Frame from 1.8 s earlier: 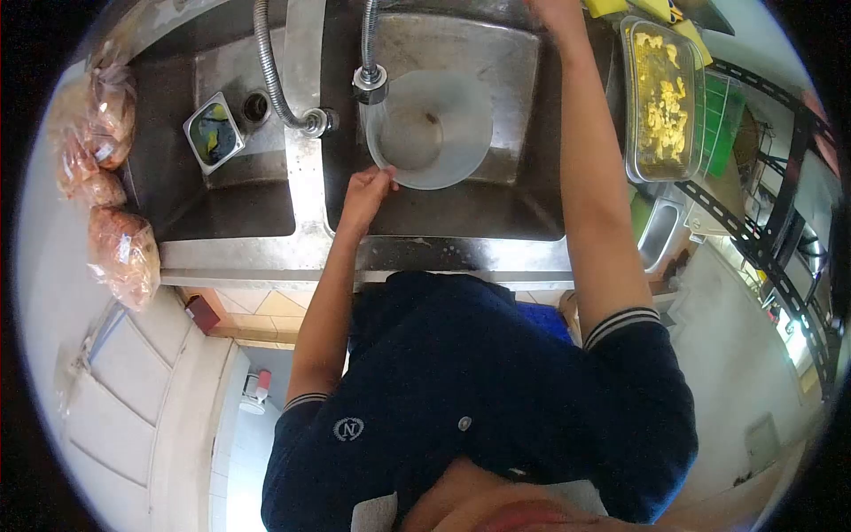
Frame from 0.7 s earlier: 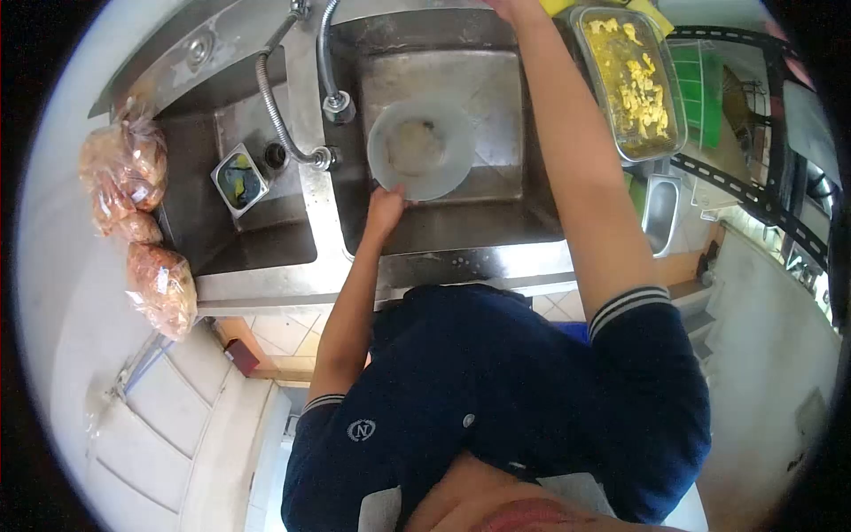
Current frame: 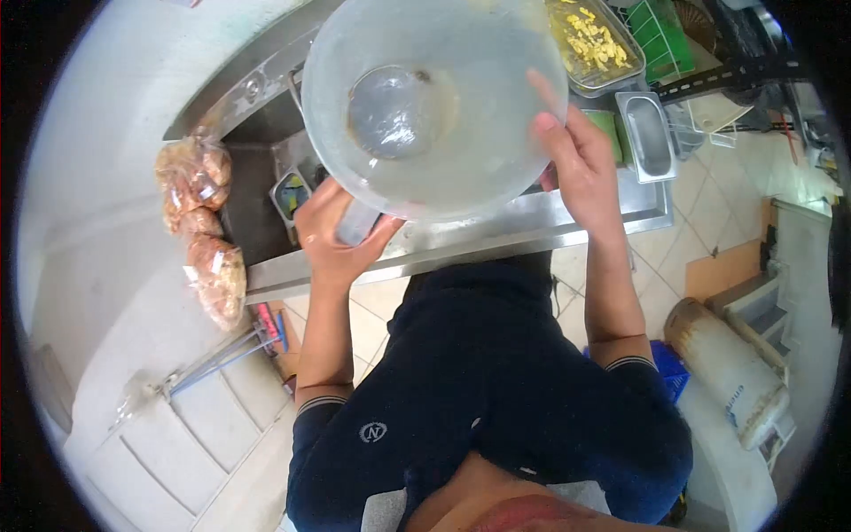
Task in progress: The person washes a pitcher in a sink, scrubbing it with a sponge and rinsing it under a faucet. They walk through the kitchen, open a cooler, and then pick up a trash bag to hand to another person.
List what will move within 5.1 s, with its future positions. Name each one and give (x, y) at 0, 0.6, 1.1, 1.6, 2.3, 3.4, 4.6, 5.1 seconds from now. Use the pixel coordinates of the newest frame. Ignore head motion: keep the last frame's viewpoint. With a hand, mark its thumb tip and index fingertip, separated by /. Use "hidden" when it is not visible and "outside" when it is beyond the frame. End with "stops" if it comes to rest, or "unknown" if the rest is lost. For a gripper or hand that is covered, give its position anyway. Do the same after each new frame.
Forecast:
translucent plastic pitcher: (432, 106) (423, 220) (367, 222) (383, 213) (377, 215) (394, 136) (373, 132) (384, 137)
left hand: (402, 211)/(383, 189) (389, 324)/(335, 324) (345, 335)/(283, 332) (362, 307)/(345, 290) (355, 292)/(339, 292) (390, 142)/(396, 164) (387, 169)/(386, 172) (370, 125)/(383, 113)
right hand: (544, 120)/(534, 87) (545, 221)/(530, 166) (502, 222)/(490, 167) (393, 198)/(386, 184) (380, 192)/(369, 173) (426, 43)/(423, 37) (378, 124)/(374, 108) (401, 115)/(409, 118)

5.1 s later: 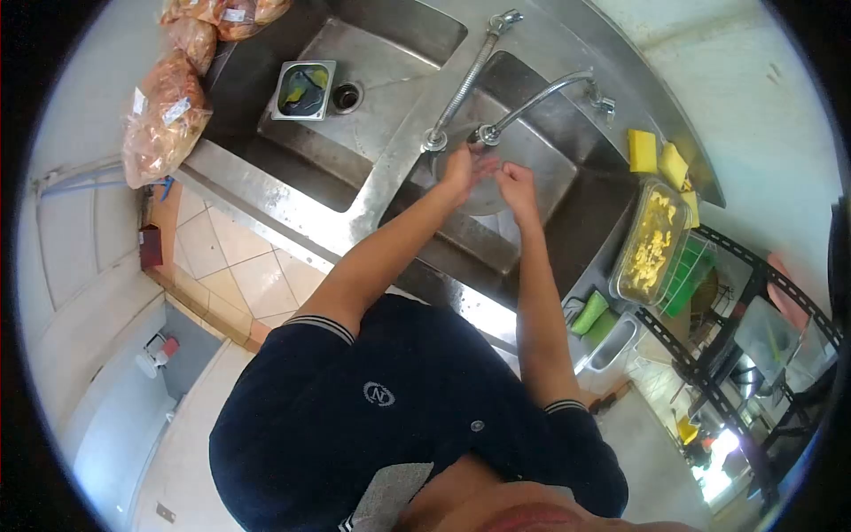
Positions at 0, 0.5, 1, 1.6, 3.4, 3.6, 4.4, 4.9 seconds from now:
translucent plastic pitcher: (476, 180) (488, 171) (520, 201) (588, 396) hidden hidden hidden hidden
left hand: (467, 142)/(486, 142) (479, 186)/(491, 181) (470, 243)/(501, 235) (579, 415)/(588, 417) (639, 372)/(638, 371) (648, 381)/(646, 380) (689, 391)/(688, 389) (696, 382)/(695, 381)
right hand: (500, 168)/(505, 179) (613, 115)/(602, 125) (595, 157)/(582, 144) (616, 470)/(622, 464) (626, 451)/(624, 449) (656, 454)/(655, 452) (678, 420)/(677, 418) (660, 433)/(659, 433)

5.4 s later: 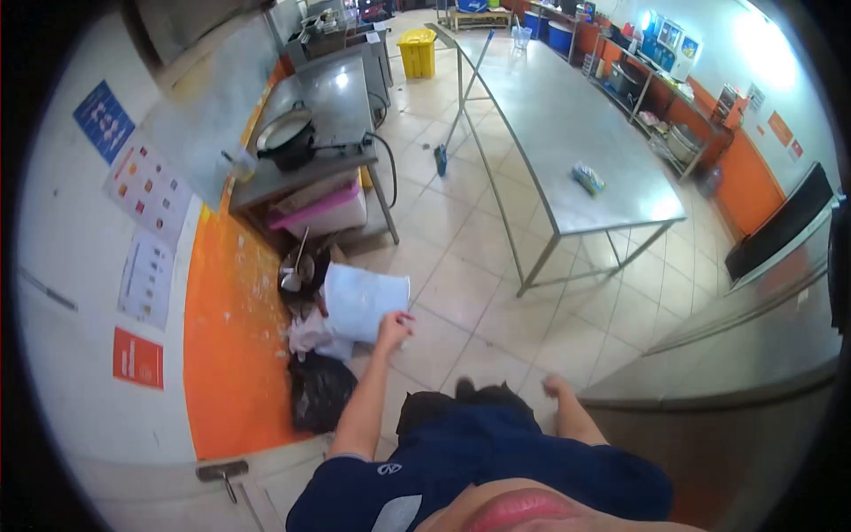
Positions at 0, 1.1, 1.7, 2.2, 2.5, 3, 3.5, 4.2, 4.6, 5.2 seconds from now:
left hand: (410, 331)/(410, 321) (421, 124)/(422, 129) (399, 91)/(399, 96) (407, 60)/(406, 64) (397, 63)/(393, 67) (417, 47)/(416, 50) (437, 32)/(434, 35) (444, 18)/(443, 21) (443, 13)/(441, 16) (430, 16)/(429, 18)
right hand: (543, 384)/(544, 391) (484, 112)/(480, 115) (460, 110)/(462, 114) (450, 53)/(448, 56) (446, 23)/(442, 23) (474, 50)/(476, 51) (486, 31)/(488, 35) (487, 30)/(489, 34) (482, 24)/(484, 26) (458, 5)/(460, 8)

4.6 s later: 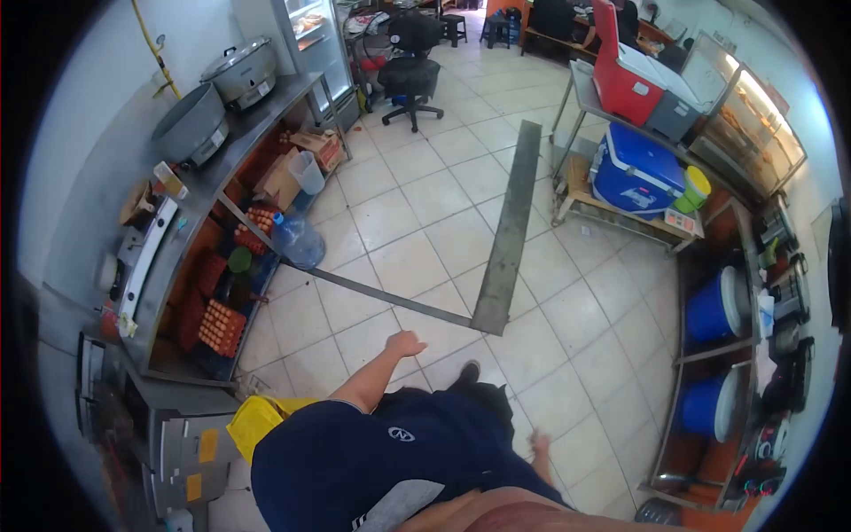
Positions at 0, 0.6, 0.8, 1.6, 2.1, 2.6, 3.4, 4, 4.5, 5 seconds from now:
left hand: (425, 344)/(413, 345) (409, 277)/(405, 280) (441, 207)/(441, 213) (442, 169)/(443, 172) (440, 100)/(438, 102) (390, 34)/(387, 33) outside (430, 91)/(427, 94) (330, 5)/outside outside
right hand: (536, 426)/(529, 439) (567, 228)/(567, 242) (575, 238)/(574, 252) (526, 99)/(534, 107) (529, 124)/(530, 133) (520, 92)/(522, 98) (517, 94)/(517, 99) (524, 82)/(525, 86) (514, 67)/(514, 71) (524, 90)/(525, 91)

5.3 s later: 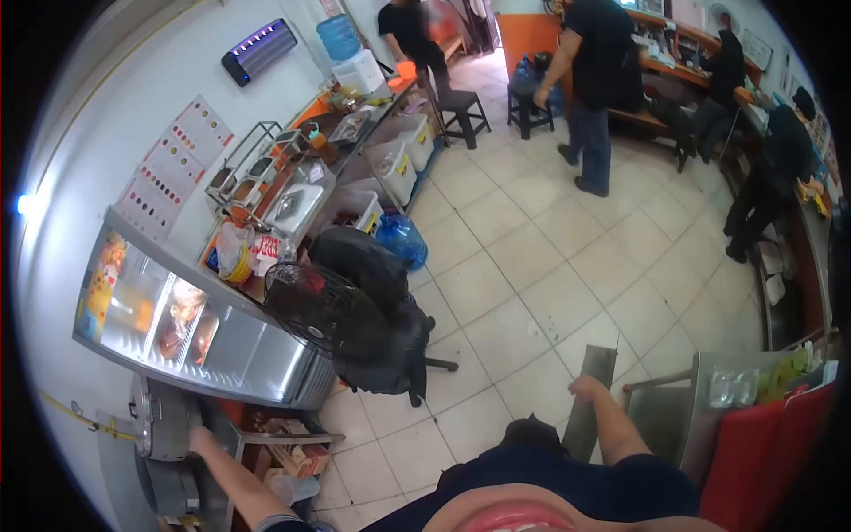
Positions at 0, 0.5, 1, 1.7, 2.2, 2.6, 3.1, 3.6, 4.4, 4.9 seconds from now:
left hand: (211, 434)/(208, 437) (426, 504)/(429, 495) (467, 498)/(470, 492) outside outside outside unknown
right hand: (573, 391)/(574, 394) (580, 399)/(584, 404) (579, 472)/(578, 476) outside outside unknown

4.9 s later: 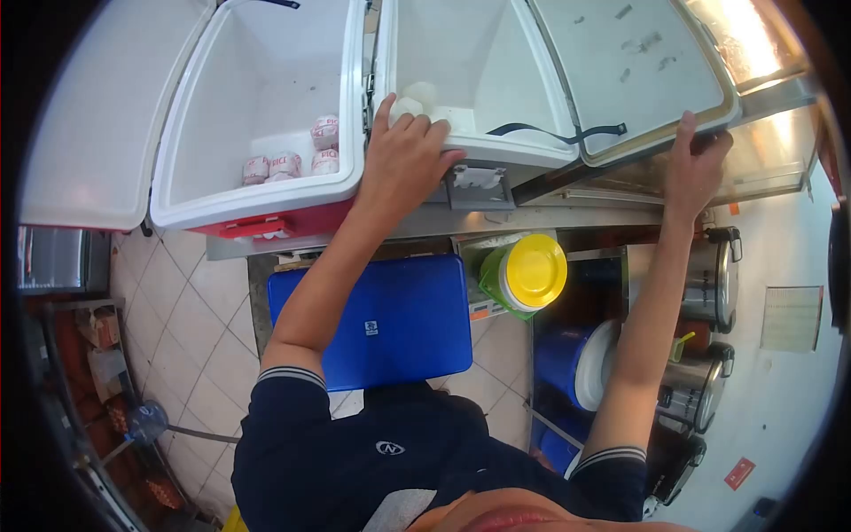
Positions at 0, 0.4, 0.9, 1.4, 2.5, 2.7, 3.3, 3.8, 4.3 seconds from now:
gray cooler lid: (632, 73) (576, 63) (472, 56) (490, 64) (490, 64) (490, 64) hidden hidden hidden
left hand: (455, 149)/(445, 129) (456, 162)/(449, 143) (439, 347)/(447, 347) unknown
right hand: (686, 112)/(707, 125) (586, 107)/(626, 95) (477, 137)/(503, 120) (612, 280)/(605, 288) (542, 385)/(531, 387) (492, 415)/(479, 411) outside (222, 518)/(224, 521) (190, 512)/(192, 511)

